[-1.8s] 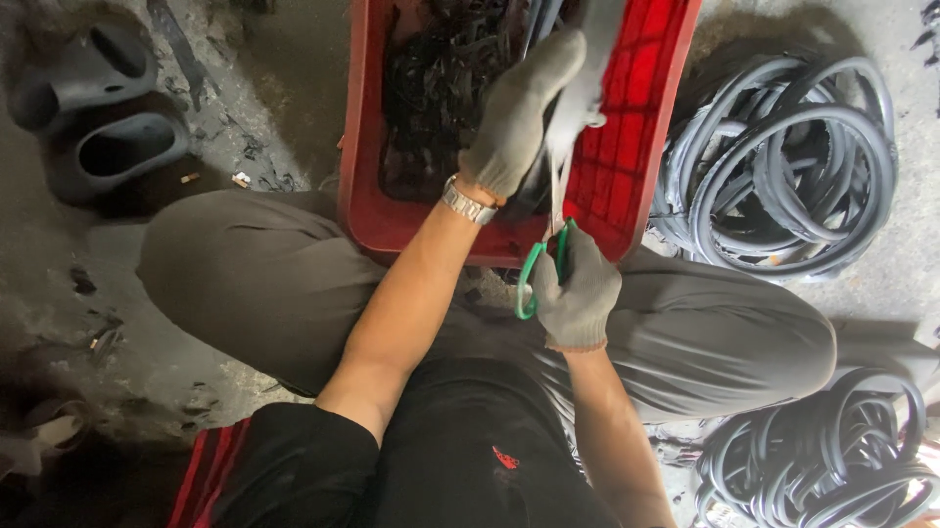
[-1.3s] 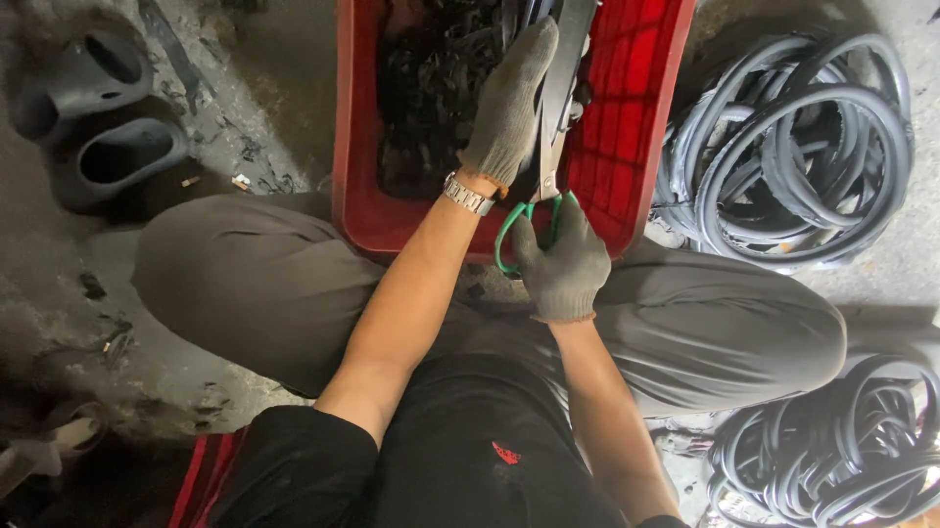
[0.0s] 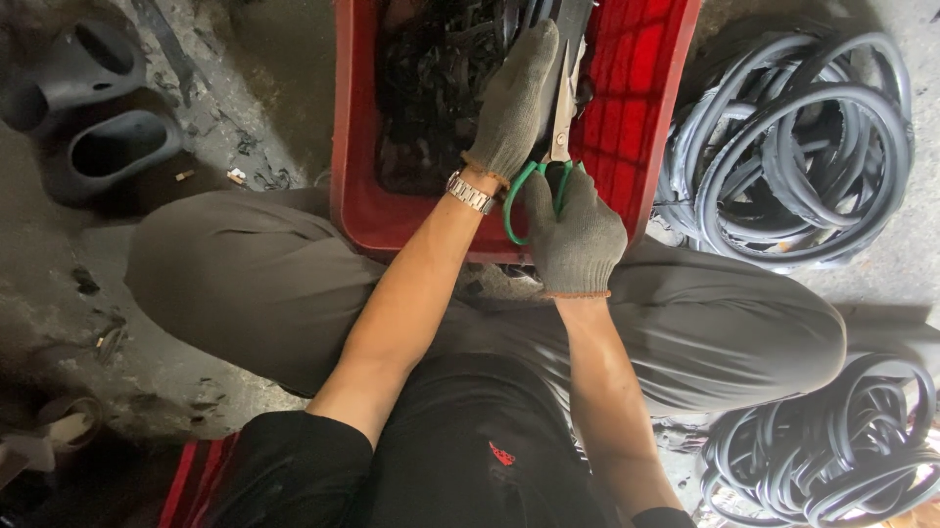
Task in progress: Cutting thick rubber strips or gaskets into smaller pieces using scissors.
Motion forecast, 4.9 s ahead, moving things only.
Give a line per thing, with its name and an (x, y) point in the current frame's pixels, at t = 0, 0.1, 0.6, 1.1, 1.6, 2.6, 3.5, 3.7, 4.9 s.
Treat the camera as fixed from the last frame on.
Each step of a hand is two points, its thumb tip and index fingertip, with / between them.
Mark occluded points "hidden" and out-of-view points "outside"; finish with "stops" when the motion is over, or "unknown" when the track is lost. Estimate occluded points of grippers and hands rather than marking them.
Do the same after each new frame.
green-handled scissors: (561, 141) (561, 139) (572, 152) (547, 167) (563, 140) (555, 166) (575, 125) (577, 150) (555, 162)
left hand: (543, 55)/(546, 25) (544, 52)/(557, 35) (552, 76)/(562, 38) (537, 31)/(570, 32) (542, 44)/(572, 34) (539, 47)/(550, 14) stops
right hand: (533, 175)/(555, 181) (535, 174)/(558, 176) (549, 182)/(568, 187) (521, 197)/(551, 202) (537, 176)/(562, 186) (533, 197)/(556, 200) (554, 168)/(572, 173) (564, 185)/(577, 198) (528, 194)/(558, 190)

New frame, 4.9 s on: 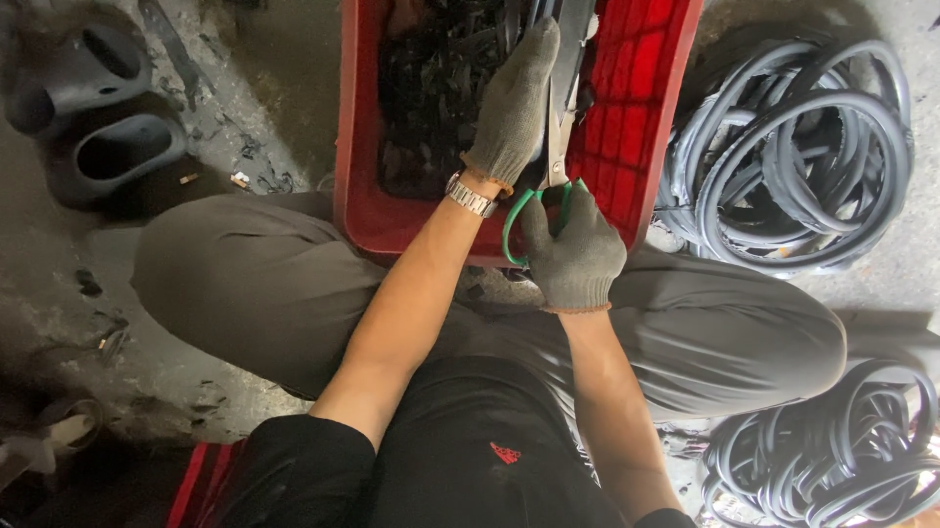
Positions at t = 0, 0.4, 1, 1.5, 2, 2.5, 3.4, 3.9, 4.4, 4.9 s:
green-handled scissors: (557, 167) (558, 163) (565, 152) (569, 147) (580, 139) (562, 168) (567, 155) (567, 151) (578, 144) (584, 136)
left hand: (544, 52)/(554, 25) (549, 55)/(555, 29) (555, 62)/(559, 34) (554, 64)/(559, 36) (557, 72)/(566, 43) (552, 25)/(591, 34) (558, 61)/(570, 29) (555, 64)/(561, 38) (558, 73)/(569, 46) (562, 74)/(571, 49)
right hand: (529, 199)/(559, 195) (531, 193)/(559, 195) (536, 186)/(564, 186) (542, 181)/(566, 181) (561, 174)/(581, 181) (542, 198)/(562, 198) (540, 188)/(565, 189) (539, 185)/(565, 184) (556, 179)/(577, 182) (563, 165)/(586, 175)

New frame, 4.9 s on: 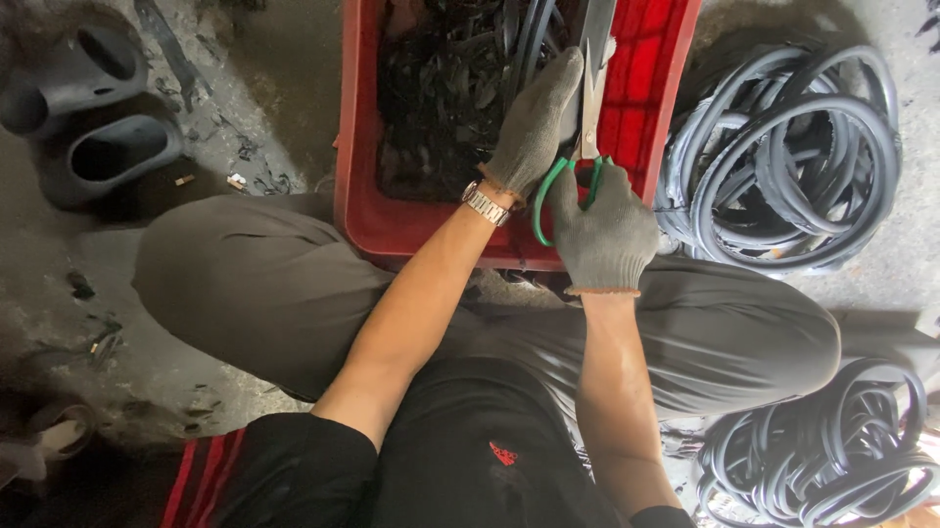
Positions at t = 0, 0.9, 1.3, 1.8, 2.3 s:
green-handled scissors: (589, 138) (596, 121) (665, 139) (676, 127) (654, 127)
black rubber gasket ring: (586, 66) (580, 74) (577, 78) (676, 62) (675, 43)
left hand: (567, 75)/(575, 51) (565, 68)/(571, 49) (563, 51)/(607, 46) (665, 129)/(616, 96) (645, 140)/(622, 128)
right hand: (568, 167)/(590, 177) (581, 161)/(597, 169) (647, 162)/(640, 175) (643, 167)/(639, 149) (625, 173)/(616, 158)

